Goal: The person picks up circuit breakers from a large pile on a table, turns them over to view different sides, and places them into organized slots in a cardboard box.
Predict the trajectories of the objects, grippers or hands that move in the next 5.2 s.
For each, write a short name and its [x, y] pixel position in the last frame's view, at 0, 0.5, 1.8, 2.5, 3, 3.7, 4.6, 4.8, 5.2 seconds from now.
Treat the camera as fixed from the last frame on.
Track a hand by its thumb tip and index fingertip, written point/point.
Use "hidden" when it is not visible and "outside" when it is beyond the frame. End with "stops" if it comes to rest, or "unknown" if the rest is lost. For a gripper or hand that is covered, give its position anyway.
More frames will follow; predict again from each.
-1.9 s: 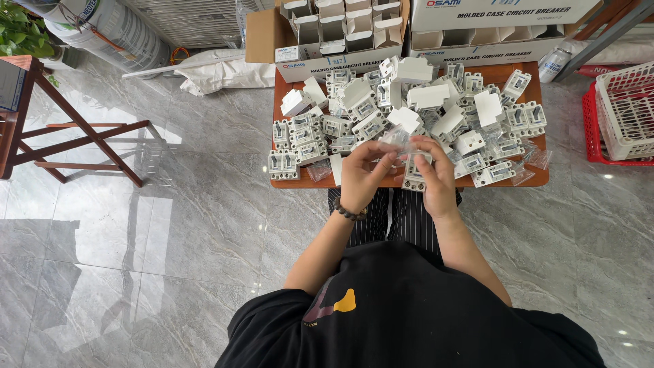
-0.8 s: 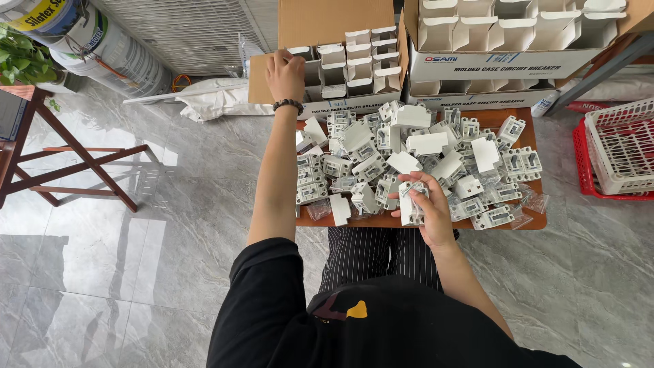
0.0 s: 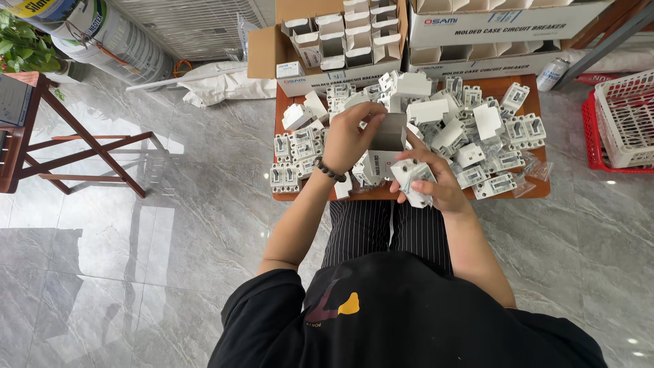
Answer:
white circuit breaker: [414, 182] [414, 169] [430, 156] [404, 160] [407, 150] [385, 168] [387, 161] [388, 158] [392, 162]
small white cardboard box: [386, 145] [393, 150] [433, 122] [433, 143] [427, 152] [410, 166] stops
small clear bag of screws: [417, 178] [422, 163] [383, 169] hidden hidden hidden hidden hidden hidden
left hand: [381, 117]/[386, 112] [392, 134]/[392, 122] [388, 176]/[384, 161] [389, 175]/[385, 148] [393, 165]/[393, 137] [381, 181]/[389, 156] [402, 169]/[385, 146] [402, 163]/[384, 150] [385, 154]/[366, 135]
right hand: [412, 188]/[396, 159] [416, 163]/[409, 140] [467, 160]/[453, 118] [433, 146]/[439, 124] [422, 166]/[432, 128] [416, 185]/[405, 144] [411, 187]/[411, 143] [403, 178]/[409, 141] [395, 175]/[418, 139]

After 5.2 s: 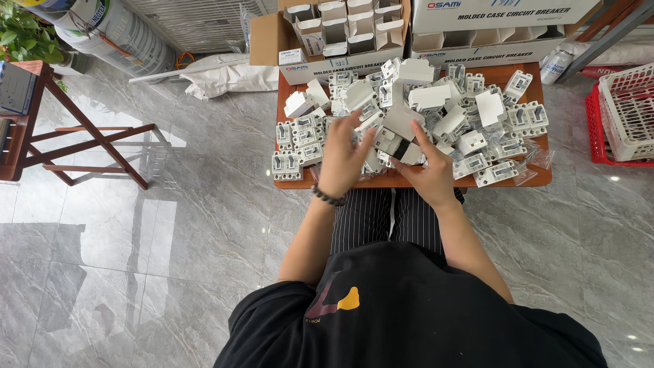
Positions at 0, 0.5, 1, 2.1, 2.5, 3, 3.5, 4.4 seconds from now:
small white cardboard box: [402, 145] [398, 142] [403, 148] [398, 148] [399, 152] [405, 164] stops
left hand: [383, 135]/[365, 117] [400, 141]/[415, 120] [403, 163]/[405, 149] [382, 158]/[381, 133] [395, 162]/[396, 148] [401, 161]/[405, 149] [406, 160]/[410, 152] [405, 164]/[411, 154]
right hand: [393, 157]/[416, 120] [394, 159]/[407, 130] [396, 163]/[414, 128] [397, 167]/[437, 123] [416, 159]/[413, 150] [421, 160]/[425, 143] [420, 161]/[432, 133] [428, 152]/[417, 153]

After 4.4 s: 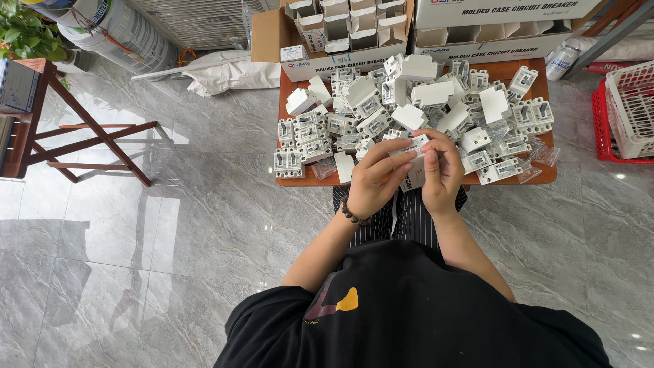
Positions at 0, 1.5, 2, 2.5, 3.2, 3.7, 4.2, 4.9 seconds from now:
small white cardboard box: [412, 160] [288, 24] [293, 28] [289, 42] stops
white circuit breaker: hidden [393, 146] [393, 146] [393, 146] [393, 146] [414, 155] [417, 165] [413, 172]
left hand: [409, 162]/[415, 151] [272, 27]/[290, 5] [277, 29]/[299, 20] [303, 70]/[317, 33] [375, 132]/[364, 113] [424, 181]/[394, 159] [426, 189]/[430, 172] [404, 169]/[418, 158]
right hand: [432, 150]/[421, 150] [399, 166]/[400, 150] [403, 164]/[403, 150] [406, 165]/[405, 155] [413, 162]/[409, 156] [432, 145]/[395, 149] [433, 146]/[417, 159] [431, 159]/[412, 169]

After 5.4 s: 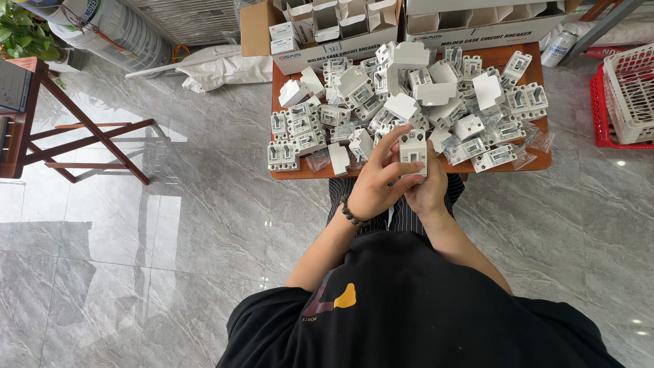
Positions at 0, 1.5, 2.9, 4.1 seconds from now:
white circuit breaker: [413, 153] [404, 134] [406, 139] [410, 151]
left hand: [421, 174]/[424, 163] [392, 146]/[385, 119] [385, 139]/[380, 124] [411, 169]/[391, 138]
right hand: [430, 142]/[415, 147] [445, 131]/[430, 105] [430, 142]/[429, 155] [426, 160]/[410, 133]

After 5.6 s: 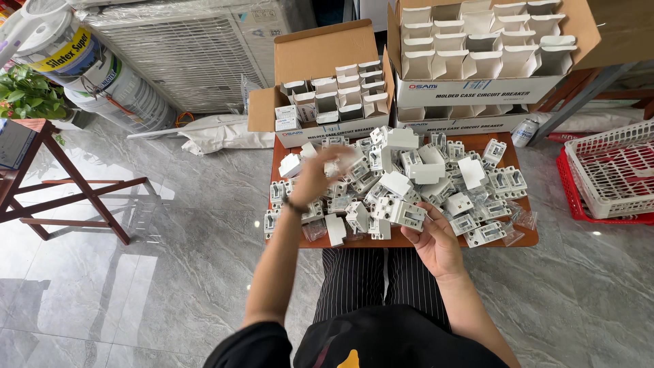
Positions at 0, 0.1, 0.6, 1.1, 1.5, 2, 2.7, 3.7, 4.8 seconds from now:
white circuit breaker: [401, 213] [402, 209] [407, 208] [407, 209] [407, 206] [409, 206] [404, 238] [386, 218] [397, 217]
small white cardboard box: [327, 118] [327, 118] [327, 118] [328, 113] [328, 104] [387, 186] [399, 205] [405, 216] [407, 218]
left hand: [354, 177]/[359, 156] [329, 133]/[332, 122] [322, 116]/[322, 117] [323, 119]/[317, 107] [316, 106]/[317, 100] [363, 186]/[368, 173] [397, 246]/[396, 217] [389, 234]/[388, 201] [395, 230]/[391, 195]
right hand: [428, 218]/[419, 204] [428, 216]/[420, 202] [430, 216]/[415, 198] [430, 218]/[417, 200] [423, 221]/[412, 200] [428, 222]/[409, 197] [438, 247]/[404, 221] [403, 237]/[421, 251] [402, 237]/[414, 213]

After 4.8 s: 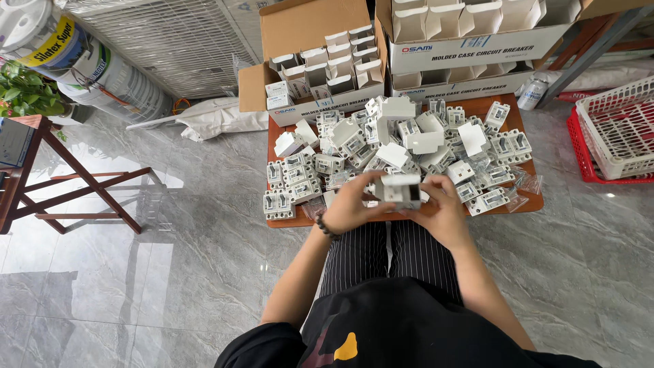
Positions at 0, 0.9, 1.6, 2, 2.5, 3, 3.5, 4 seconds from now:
small clear bag of screws: hidden [442, 192] [442, 194] [389, 194] [392, 200] [395, 205] [388, 207] [383, 213]
left hand: [392, 205]/[386, 170] [389, 197]/[384, 177] [357, 158]/[356, 160] [373, 185]/[378, 189] [380, 201]/[367, 178] [372, 198]/[366, 176] [376, 202]/[361, 181] [385, 209]/[365, 172]
right hand: [400, 212]/[412, 186] [417, 220]/[428, 203] [436, 193]/[434, 186] [398, 203]/[396, 202] [411, 198]/[409, 214] [402, 213]/[406, 224] [393, 219]/[395, 218] [396, 214]/[395, 209]

